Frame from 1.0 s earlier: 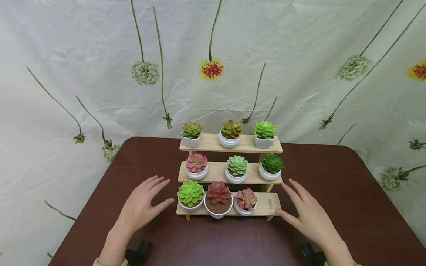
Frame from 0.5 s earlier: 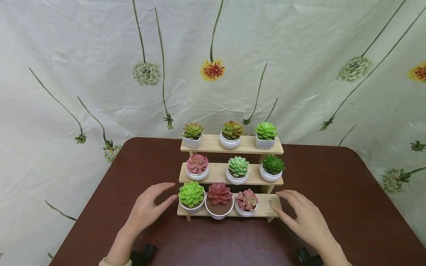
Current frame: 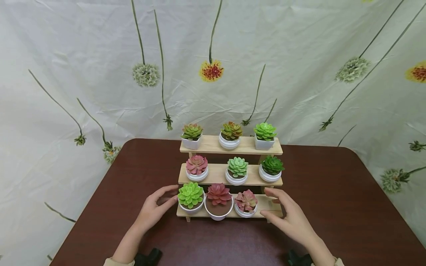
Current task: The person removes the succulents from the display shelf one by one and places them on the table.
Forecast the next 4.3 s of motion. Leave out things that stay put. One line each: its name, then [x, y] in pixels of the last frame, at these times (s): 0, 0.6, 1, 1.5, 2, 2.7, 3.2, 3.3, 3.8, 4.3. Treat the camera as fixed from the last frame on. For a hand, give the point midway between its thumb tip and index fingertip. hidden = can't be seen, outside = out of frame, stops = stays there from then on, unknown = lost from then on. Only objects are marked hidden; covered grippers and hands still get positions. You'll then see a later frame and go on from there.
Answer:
pink succulent in small white pot: [246, 204] [246, 204] [246, 204] [246, 204] [248, 205] [244, 215] [230, 226] [226, 228] [211, 238] [199, 247]
right hand: [254, 200] [244, 205] [241, 204] [239, 205] [240, 207] [236, 216] [222, 226] [218, 228] [205, 237] [194, 245]

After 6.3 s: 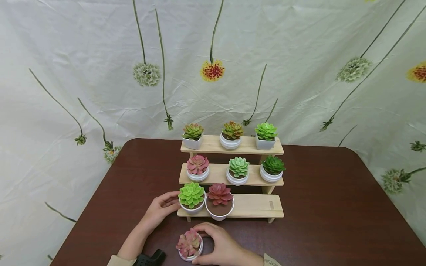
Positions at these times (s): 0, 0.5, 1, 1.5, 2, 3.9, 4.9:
dark red succulent in wide white pot: [220, 201] [220, 201] [220, 201] [220, 201] [220, 201] [220, 200] [221, 225]
right hand: [183, 245] [184, 244] [189, 240] [197, 237] [208, 234] [210, 204] [211, 227]

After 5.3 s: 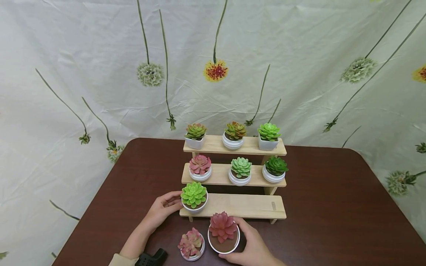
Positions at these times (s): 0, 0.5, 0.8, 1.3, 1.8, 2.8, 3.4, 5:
dark red succulent in wide white pot: [224, 233] [224, 239] [223, 241] [222, 242] [222, 241] [218, 240] stops
right hand: [213, 235] [214, 241] [214, 243] [213, 244] [213, 242] [216, 235] [213, 219] [197, 203]

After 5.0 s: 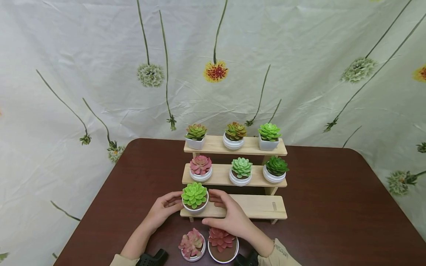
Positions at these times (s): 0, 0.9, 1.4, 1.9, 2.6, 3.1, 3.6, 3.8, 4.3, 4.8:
lime green succulent in round white pot: [195, 198] [195, 198] [195, 197] [195, 197] [201, 197] [213, 201] [226, 205] [232, 205] [241, 214] [247, 220]
right hand: [197, 203] [193, 201] [191, 200] [189, 199] [195, 199] [206, 203] [218, 206] [223, 207] [232, 216] [238, 221]

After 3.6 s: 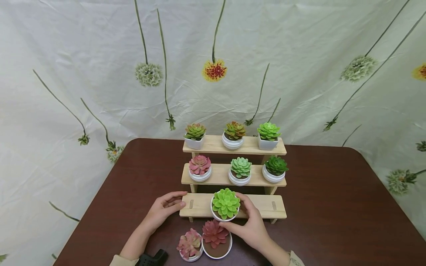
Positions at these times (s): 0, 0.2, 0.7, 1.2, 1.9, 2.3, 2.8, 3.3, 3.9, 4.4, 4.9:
lime green succulent in round white pot: [226, 205] [231, 205] [240, 214] [246, 220] [247, 233] stops
right hand: [217, 206] [222, 207] [232, 215] [237, 221] [238, 234] [238, 236] [237, 238] [237, 238] [237, 234] [241, 229] [253, 208]

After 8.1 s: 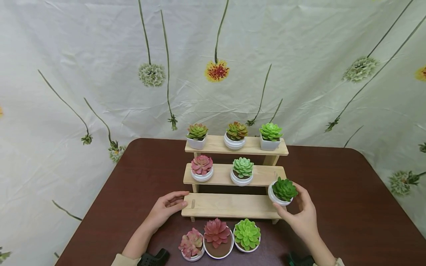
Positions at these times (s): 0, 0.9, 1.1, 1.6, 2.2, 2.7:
dark green succulent in round white pot: [282, 191] [283, 216] [284, 220] [283, 230] [280, 234] [277, 236]
right hand: [273, 194] [272, 216] [272, 220] [270, 230] [268, 233] [267, 236]

